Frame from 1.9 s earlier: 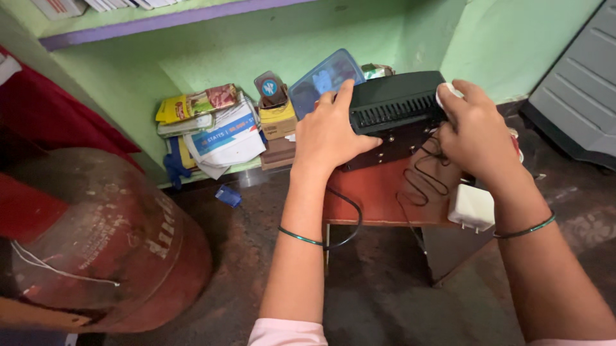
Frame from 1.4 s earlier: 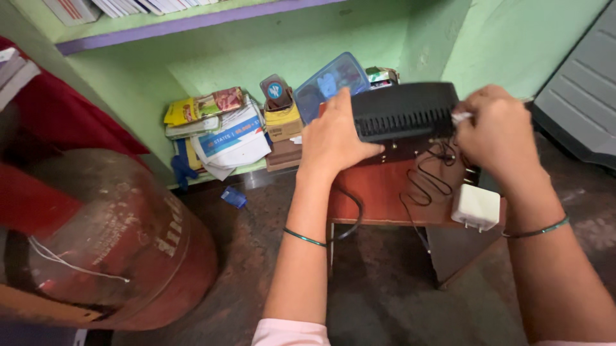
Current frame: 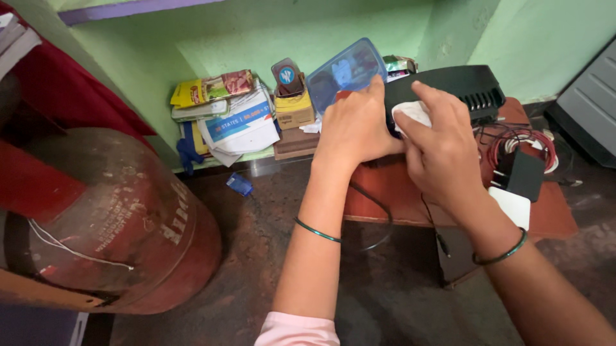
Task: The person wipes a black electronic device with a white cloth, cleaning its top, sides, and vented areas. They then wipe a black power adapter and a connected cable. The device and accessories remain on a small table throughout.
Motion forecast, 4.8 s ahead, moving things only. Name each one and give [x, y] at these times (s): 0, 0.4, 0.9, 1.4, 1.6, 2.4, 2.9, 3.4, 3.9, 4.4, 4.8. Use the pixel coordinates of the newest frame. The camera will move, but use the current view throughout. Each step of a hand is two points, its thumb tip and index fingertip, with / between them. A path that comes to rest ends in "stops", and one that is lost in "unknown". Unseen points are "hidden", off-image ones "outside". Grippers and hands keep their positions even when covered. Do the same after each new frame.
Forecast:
black vented electronic device: [443, 99] [440, 93] [442, 94] [431, 103] [436, 98] [438, 94] [442, 101] [434, 106] [443, 100] stops
white cloth: [410, 114] [407, 110] [407, 110] [467, 104] [433, 104] [401, 107] [399, 119] [499, 95] [408, 122] [471, 99] [428, 107]
left hand: [400, 139]/[373, 74] [402, 132]/[372, 77] [401, 130]/[373, 74] [410, 145]/[373, 74] [409, 149]/[373, 76] [397, 139]/[374, 74] [400, 145]/[378, 81] [400, 147]/[374, 80] [401, 144]/[380, 78] [401, 149]/[381, 87] [402, 150]/[380, 91]
right hand: [410, 133]/[400, 112] [401, 133]/[394, 107] [408, 129]/[404, 112] [476, 108]/[480, 89] [444, 106]/[448, 98] [402, 141]/[397, 112] [410, 137]/[405, 119] [510, 105]/[499, 94] [418, 139]/[404, 107] [466, 104]/[464, 84] [437, 125]/[429, 103]

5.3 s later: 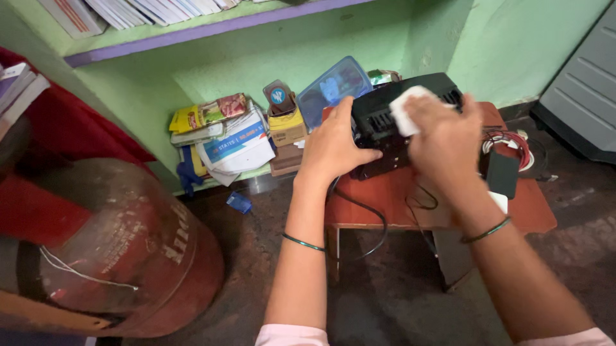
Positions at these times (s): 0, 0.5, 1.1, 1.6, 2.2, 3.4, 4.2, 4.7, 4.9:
black vented electronic device: [404, 115] [405, 114] [410, 110] [414, 110] [417, 115] [417, 115] [415, 117] [418, 123] [415, 122]
white cloth: [409, 109] [406, 102] [381, 120] [379, 135] [376, 152] [390, 129] [380, 134] [379, 136] [392, 149]
left hand: [378, 157]/[347, 95] [382, 157]/[348, 96] [371, 149]/[349, 96] [362, 152]/[353, 102] [372, 155]/[358, 113] [377, 162]/[358, 112] stops
right hand: [424, 127]/[406, 106] [400, 145]/[388, 111] [377, 154]/[368, 120] [369, 155]/[377, 116] [381, 154]/[383, 125] [389, 129]/[390, 121] [381, 160]/[371, 136] [385, 155]/[374, 146] [409, 161]/[397, 157]

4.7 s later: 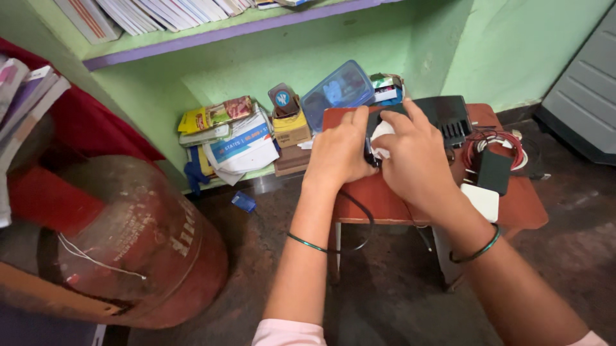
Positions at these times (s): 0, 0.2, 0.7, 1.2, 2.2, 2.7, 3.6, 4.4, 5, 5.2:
white cloth: [381, 138] [394, 151] [386, 132] [454, 112] [400, 141] [413, 145] [417, 142] [406, 138] [399, 141] [397, 139]
left hand: [374, 166]/[364, 111] [375, 165]/[363, 112] [377, 161]/[361, 103] [385, 168]/[357, 90] [385, 169]/[358, 101] [385, 170]/[362, 104] [382, 174]/[370, 104] stops
right hand: [387, 157]/[376, 148] [410, 163]/[399, 159] [380, 157]/[373, 135] [437, 121]/[443, 97] [385, 140]/[402, 119] [417, 147]/[402, 131] [423, 142]/[410, 132] [415, 139]/[398, 126] [403, 141]/[393, 128] [402, 135]/[395, 125]

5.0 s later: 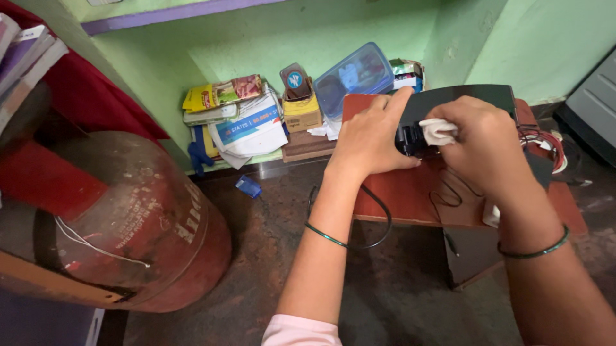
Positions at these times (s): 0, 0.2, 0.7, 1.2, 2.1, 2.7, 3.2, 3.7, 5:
white cloth: [438, 132] [436, 130] [434, 130] [427, 125] [436, 166] [414, 149] [430, 180] [468, 138] hidden
right hand: [442, 132]/[433, 117] [441, 126]/[436, 114] [439, 126]/[437, 118] [429, 121]/[435, 118] [452, 150]/[437, 136] [425, 150]/[411, 139] [432, 147]/[412, 132] [459, 117]/[461, 101] [419, 153]/[420, 121]

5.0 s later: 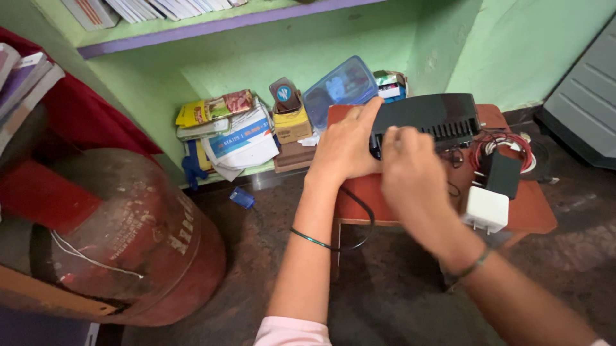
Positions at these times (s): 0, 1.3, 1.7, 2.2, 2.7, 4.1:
white cloth: hidden [473, 124] [455, 166] [386, 122] [431, 128] [386, 143]
right hand: [393, 157]/[393, 127] [490, 118]/[477, 112] [455, 154]/[450, 150] [390, 152]/[379, 125] [447, 138]/[438, 135] [391, 149]/[390, 144]

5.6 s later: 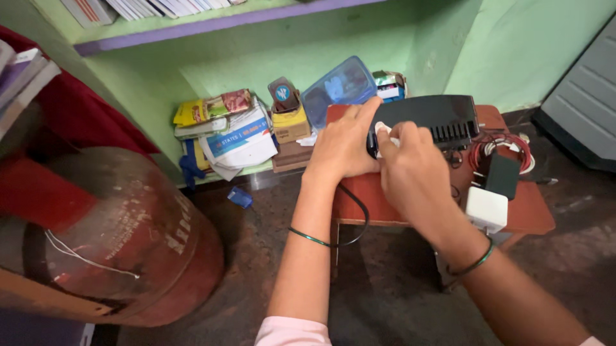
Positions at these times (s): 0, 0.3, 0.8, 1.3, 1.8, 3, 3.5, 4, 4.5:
white cloth: [384, 133] [383, 156] [401, 143] [379, 159] [393, 147] [387, 145] [386, 139] hidden hidden
right hand: [386, 157]/[381, 134] [389, 176]/[385, 171] [400, 149]/[397, 129] [387, 178]/[383, 175] [396, 147]/[388, 132] [389, 145]/[390, 140] [391, 143]/[389, 138] [388, 144]/[384, 138] [392, 182]/[390, 179]

